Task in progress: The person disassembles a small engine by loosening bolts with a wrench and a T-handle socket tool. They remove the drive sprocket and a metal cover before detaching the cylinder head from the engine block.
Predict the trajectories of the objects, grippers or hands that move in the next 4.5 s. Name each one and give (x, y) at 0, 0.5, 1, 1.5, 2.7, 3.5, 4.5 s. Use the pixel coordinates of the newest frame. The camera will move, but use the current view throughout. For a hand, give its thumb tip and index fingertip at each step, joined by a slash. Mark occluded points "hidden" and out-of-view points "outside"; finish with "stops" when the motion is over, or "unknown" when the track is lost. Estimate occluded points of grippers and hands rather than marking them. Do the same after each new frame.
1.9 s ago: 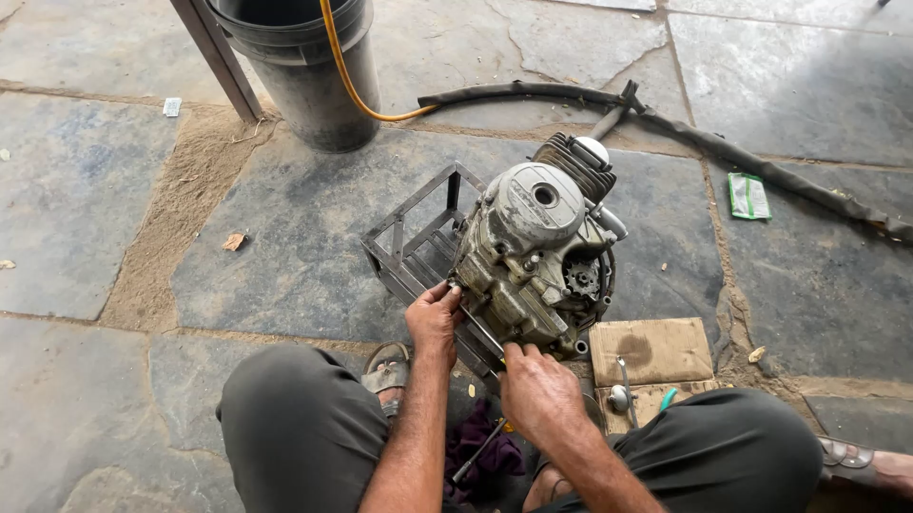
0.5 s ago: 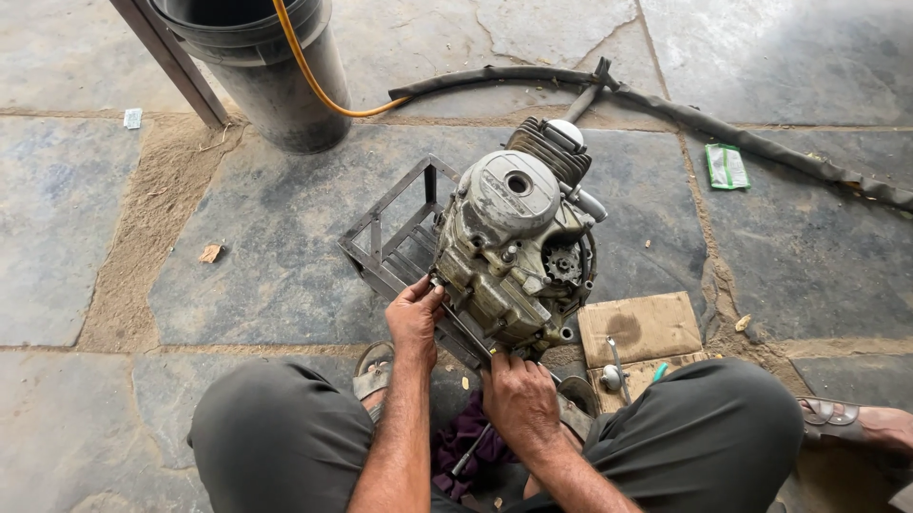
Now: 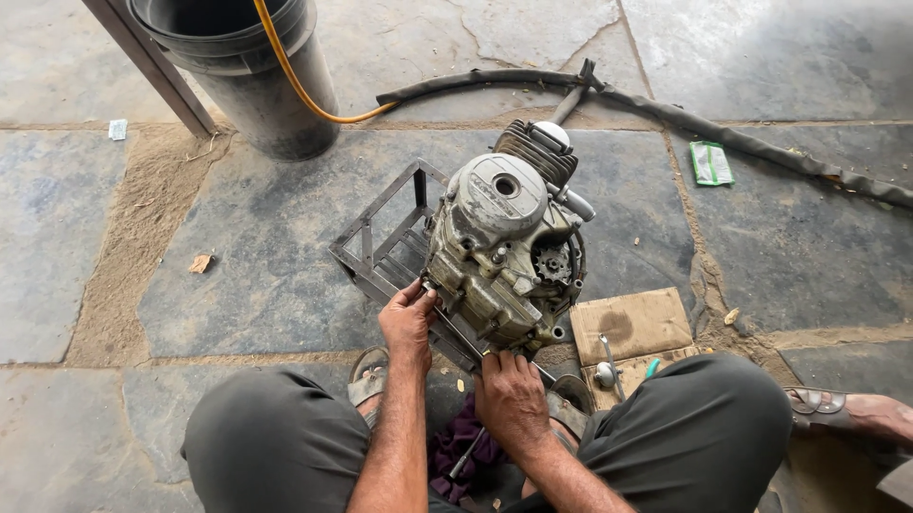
right hand: (478, 379)/(490, 366) (476, 381)/(490, 367) (481, 380)/(491, 366) (502, 377)/(504, 363) (460, 368)/(498, 340) (449, 368)/(479, 326) (478, 393)/(494, 357)

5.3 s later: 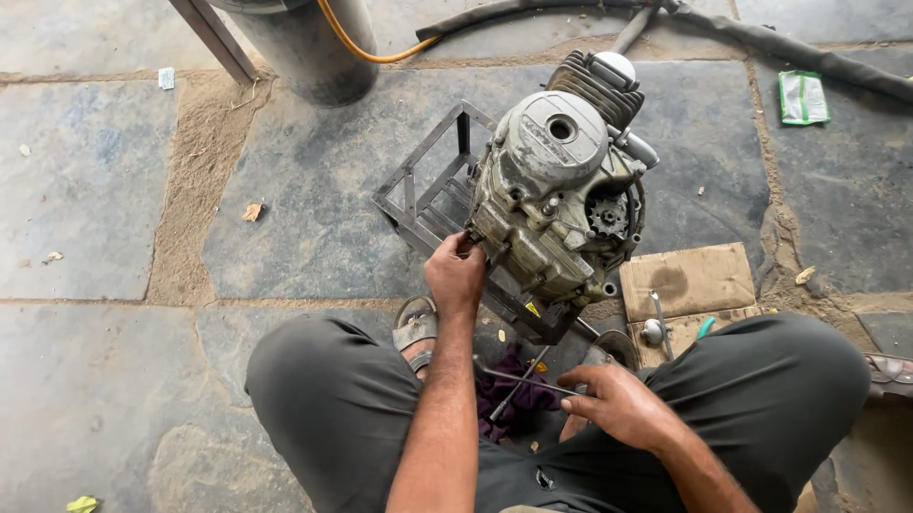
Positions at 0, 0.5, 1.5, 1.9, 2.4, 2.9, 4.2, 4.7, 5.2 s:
double-ended ring wrench: (549, 386) (548, 392) (707, 322) (734, 166) (653, 189) (693, 207) (666, 275) (674, 269) (663, 289)
left hand: (471, 246)/(468, 232) (475, 247)/(466, 234) (514, 207)/(501, 188) (532, 234)/(504, 230) (513, 230)/(482, 226) (520, 218)/(483, 172) (537, 217)/(502, 161) stops
right hand: (566, 406)/(563, 381) (550, 408)/(548, 386) (633, 370)/(604, 342) (665, 219)/(641, 219) (639, 214)/(638, 205) (691, 218)/(706, 206) (670, 270)/(682, 294) (677, 259)/(689, 284) (660, 274)/(660, 292)

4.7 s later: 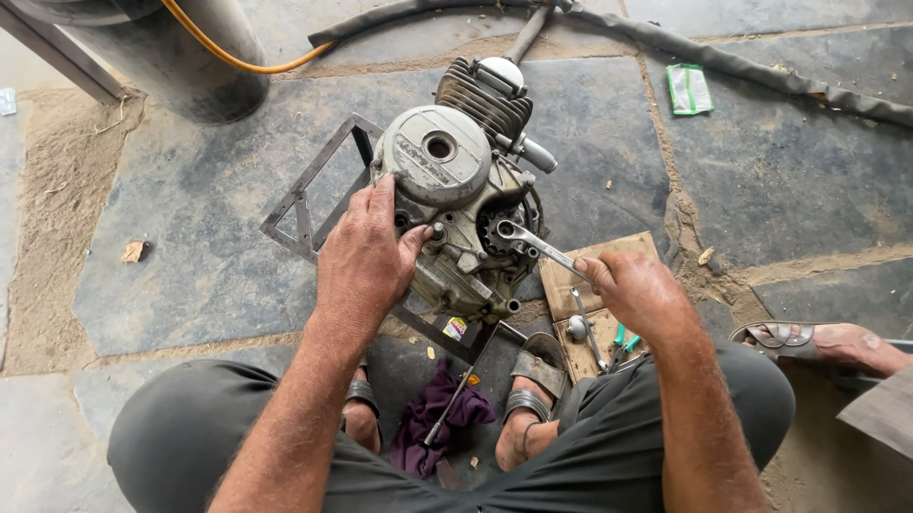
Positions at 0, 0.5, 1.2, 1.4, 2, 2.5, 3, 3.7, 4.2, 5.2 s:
double-ended ring wrench: (578, 271) (568, 293) (548, 272) (647, 261) (649, 241) (507, 330) (502, 331) (472, 323) (486, 324) (472, 326)
T-handle socket tool: (464, 383) (464, 383) (464, 383) (464, 383) (464, 383) (464, 383) (464, 383) (464, 383) (500, 353) (574, 290)
left hand: (431, 234)/(384, 177) (431, 233)/(385, 175) (527, 330)/(508, 284) (475, 280)/(459, 246) (449, 259)/(458, 251) (497, 303)/(485, 335) (512, 366)/(503, 331) (454, 358)/(458, 340) (485, 348)/(497, 338) (473, 351)/(482, 332)
right hand: (578, 262)/(594, 284) (563, 279)/(567, 295) (547, 273)/(540, 267) (616, 254)/(626, 245) (682, 225)/(680, 222) (488, 343)/(481, 333) (483, 342)/(478, 318) (579, 273)/(574, 249) (492, 370)/(496, 366) (562, 285)/(565, 286)

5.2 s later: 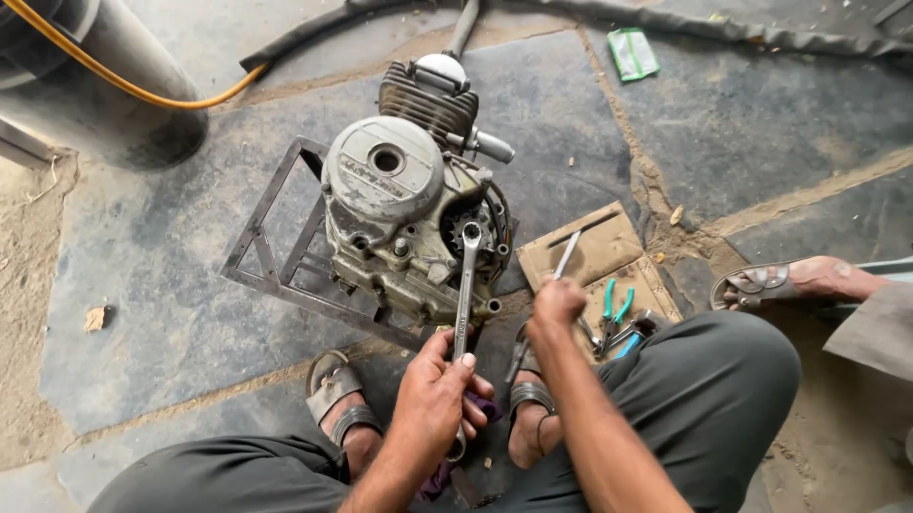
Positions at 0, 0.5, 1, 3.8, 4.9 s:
double-ended ring wrench: (462, 331) (477, 332) (472, 335) (547, 384) (484, 327)
T-handle socket tool: (559, 271) (652, 214) (627, 240) (671, 221) (627, 218)
left hand: (468, 356)/(474, 334) (484, 354)/(489, 327) (482, 354)/(482, 327) (527, 439)/(528, 421) (491, 350)/(487, 343)
right hand: (547, 267)/(550, 267) (650, 222)/(649, 185) (615, 240)/(586, 209) (647, 224)/(647, 186) (631, 242)/(631, 197)

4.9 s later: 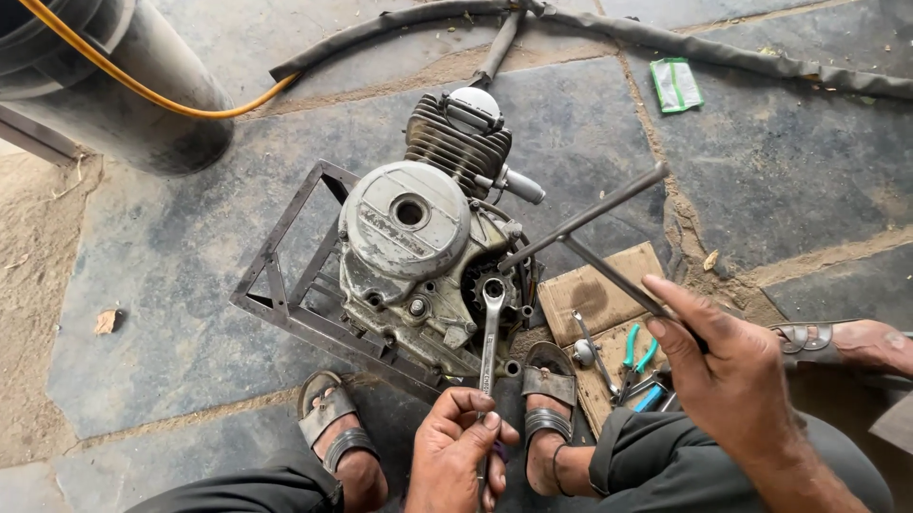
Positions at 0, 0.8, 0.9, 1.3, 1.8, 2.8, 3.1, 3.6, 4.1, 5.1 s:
double-ended ring wrench: (486, 388) (486, 387) (486, 389) (481, 393) (476, 400) (457, 399) stops
T-handle socket tool: (649, 304) (662, 316) (657, 327) (658, 334) (673, 327) (653, 334) (649, 330) (645, 334) (655, 327) (667, 332)
left hand: (491, 414)/(488, 404) (489, 414)/(487, 400) (489, 414)/(485, 398) (485, 412)/(481, 397) (476, 411)/(474, 393) (457, 409)/(455, 392) stops
right hand: (651, 326)/(654, 277) (655, 334)/(653, 293) (648, 336)/(630, 293) (656, 340)/(644, 298) (660, 335)/(655, 293) (650, 340)/(610, 299) (642, 337)/(613, 297) (636, 329)/(618, 294) (629, 328)/(619, 290) (656, 335)/(634, 301)

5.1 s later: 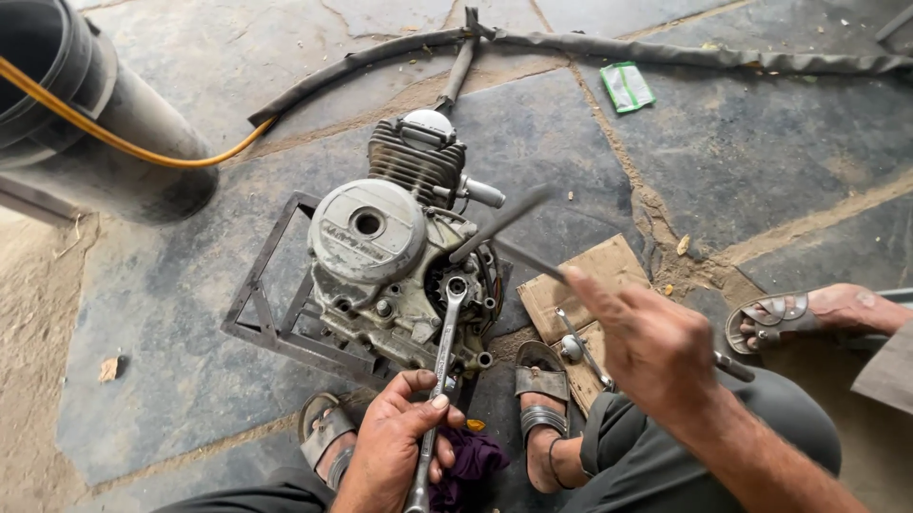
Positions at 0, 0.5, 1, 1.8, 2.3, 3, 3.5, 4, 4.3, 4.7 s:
double-ended ring wrench: (438, 390) (435, 396) (374, 383) (333, 301) (343, 299) (327, 304) (336, 299) (336, 292) (264, 267) (255, 257)
T-handle socket tool: (602, 296) (598, 311) (660, 283) (636, 266) (611, 263) (600, 251) (638, 276) (619, 286) (609, 296) (589, 309)
left hand: (439, 399)/(436, 381) (436, 403)/(433, 384) (376, 402)/(376, 367) (377, 281)/(339, 298) (389, 282)/(321, 243) (377, 292)/(276, 203) (393, 292)/(301, 200) (375, 275)/(297, 208) (287, 229)/(209, 197) (257, 223)/(187, 206)
right hand: (597, 302)/(567, 271) (596, 314)/(566, 281) (644, 277)/(656, 236) (619, 264)/(628, 241) (597, 258)/(600, 233) (583, 254)/(580, 231) (611, 282)/(600, 250) (606, 292)/(602, 253) (590, 302)/(578, 263) (573, 307)/(553, 274)

